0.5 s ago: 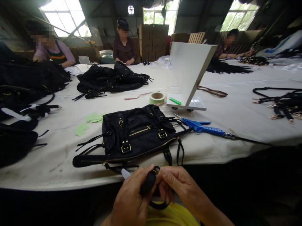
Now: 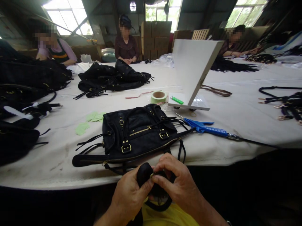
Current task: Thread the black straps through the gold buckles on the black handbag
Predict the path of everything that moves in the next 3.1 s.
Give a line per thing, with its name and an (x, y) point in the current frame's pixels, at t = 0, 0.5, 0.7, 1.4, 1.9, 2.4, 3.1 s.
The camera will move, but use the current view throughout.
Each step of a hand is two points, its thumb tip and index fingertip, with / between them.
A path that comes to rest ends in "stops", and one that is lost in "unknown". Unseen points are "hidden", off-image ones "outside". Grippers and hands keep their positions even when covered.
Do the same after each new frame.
black strap bundle with gold clasps and white tie: (150, 181) (150, 183) (146, 184) (141, 188) (138, 189) (139, 184) (129, 179)
left hand: (155, 177)/(155, 172) (151, 180)/(153, 172) (150, 184)/(150, 182) (145, 181)/(148, 180) (143, 181)/(139, 186) (145, 179)/(142, 184) (131, 156)/(129, 162)
right hand: (154, 174)/(156, 173) (162, 162)/(163, 167) (160, 163)/(160, 167) (148, 171)/(149, 177) (164, 155)/(160, 152) (166, 151)/(164, 145) (167, 144)/(152, 129)

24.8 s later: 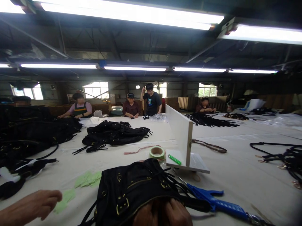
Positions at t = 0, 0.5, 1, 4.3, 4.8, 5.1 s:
black handbag with gold buckles: hidden (136, 197) (133, 201) (129, 192) (130, 200) (130, 199)

